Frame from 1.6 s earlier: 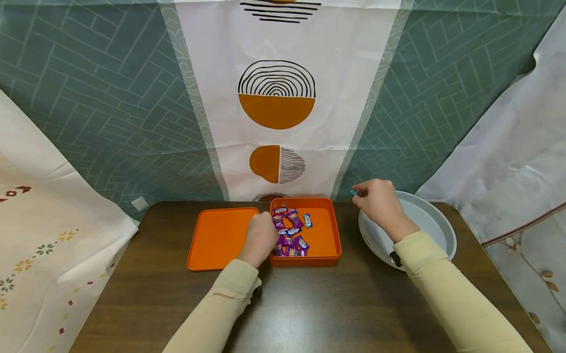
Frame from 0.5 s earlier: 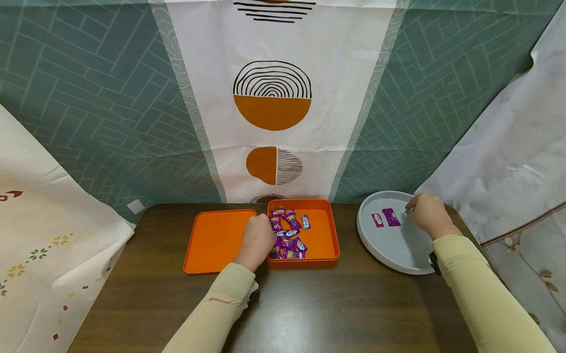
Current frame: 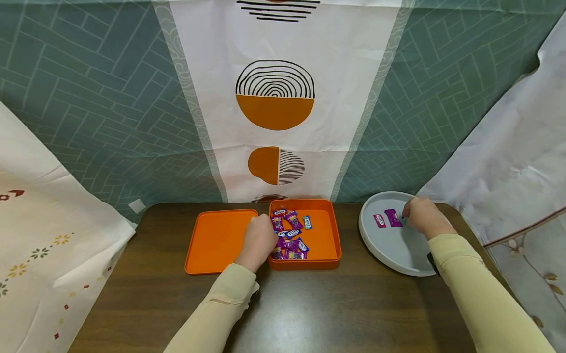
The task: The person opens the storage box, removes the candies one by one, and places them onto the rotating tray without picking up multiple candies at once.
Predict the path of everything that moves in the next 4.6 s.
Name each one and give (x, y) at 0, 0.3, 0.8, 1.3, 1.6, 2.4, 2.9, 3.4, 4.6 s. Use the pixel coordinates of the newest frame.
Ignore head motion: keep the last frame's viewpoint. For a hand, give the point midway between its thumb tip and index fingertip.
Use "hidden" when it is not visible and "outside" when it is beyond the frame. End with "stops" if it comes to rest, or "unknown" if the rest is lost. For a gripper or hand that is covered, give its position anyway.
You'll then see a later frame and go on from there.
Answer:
right hand: (406, 217) (404, 218) (392, 210) (349, 202) (326, 211) (296, 236) (294, 239) (298, 240) (300, 243)

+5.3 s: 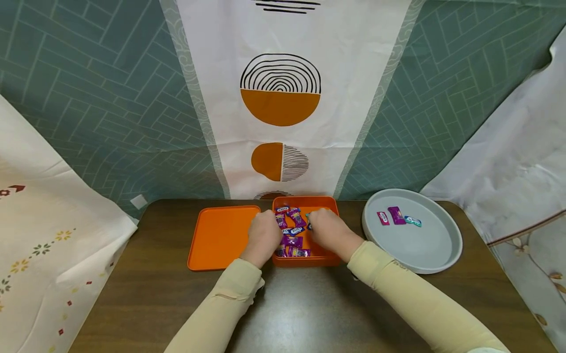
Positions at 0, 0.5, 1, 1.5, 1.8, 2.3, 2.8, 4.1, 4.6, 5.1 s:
dark blue wrapped candy: (310, 226) (321, 213) (346, 201) (378, 204) (381, 215) (380, 224) (378, 228) hidden (380, 229) (380, 229)
right hand: (309, 229) (319, 218) (345, 204) (378, 212) (382, 219) (384, 227) (383, 231) (344, 207) (305, 208) (287, 217)

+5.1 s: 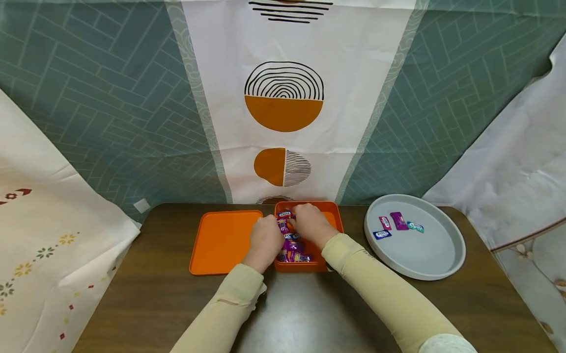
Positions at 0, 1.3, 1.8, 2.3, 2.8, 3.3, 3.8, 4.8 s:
purple wrapped candy: hidden (298, 232) (298, 233) (304, 228) (319, 221) (339, 207) (382, 205) (374, 220)
right hand: (289, 221) (297, 235) (298, 234) (302, 233) (317, 226) (338, 212) (379, 211) (375, 225)

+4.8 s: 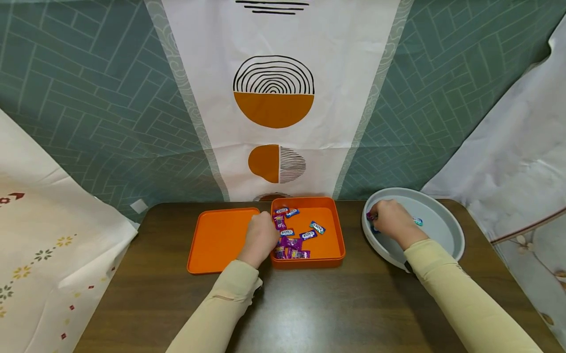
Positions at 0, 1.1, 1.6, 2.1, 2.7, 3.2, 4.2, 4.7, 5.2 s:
teal wrapped candy: (317, 227) (317, 227) (317, 227) (317, 227) (312, 226) (313, 228) (315, 221) (338, 208) (380, 205)
right hand: (372, 220) (353, 203) (322, 211) (311, 222) (311, 229) (312, 232) (313, 224) (336, 210) (380, 209)

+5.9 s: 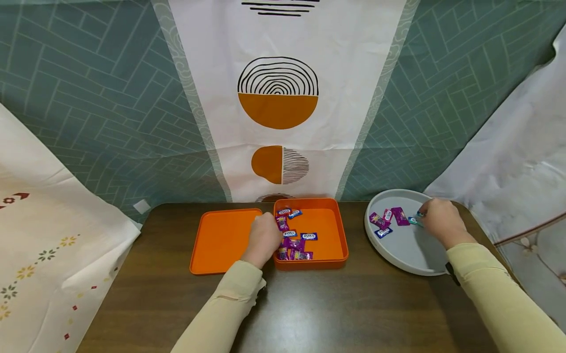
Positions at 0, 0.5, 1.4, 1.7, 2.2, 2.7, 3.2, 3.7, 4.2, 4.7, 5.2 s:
right hand: (421, 216) (419, 213) (411, 210) (401, 203) (344, 199) (318, 213) (305, 226) (302, 236) (304, 242) (305, 244) (312, 234)

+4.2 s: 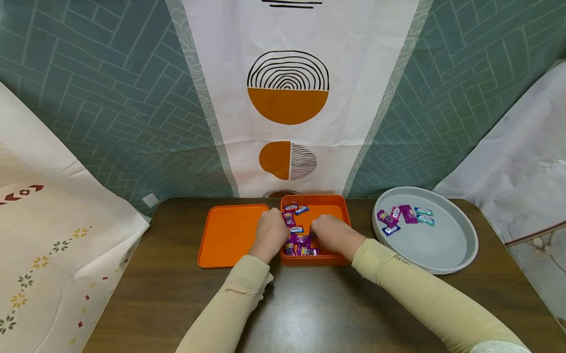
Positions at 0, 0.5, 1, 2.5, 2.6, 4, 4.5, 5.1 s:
dark blue wrapped candy: (313, 234) (314, 236) (320, 227) (405, 207) (405, 211) (404, 223) (406, 225) (408, 227)
right hand: (311, 238) (312, 240) (319, 231) (405, 213) (410, 220) (410, 225) (374, 212) (308, 239)

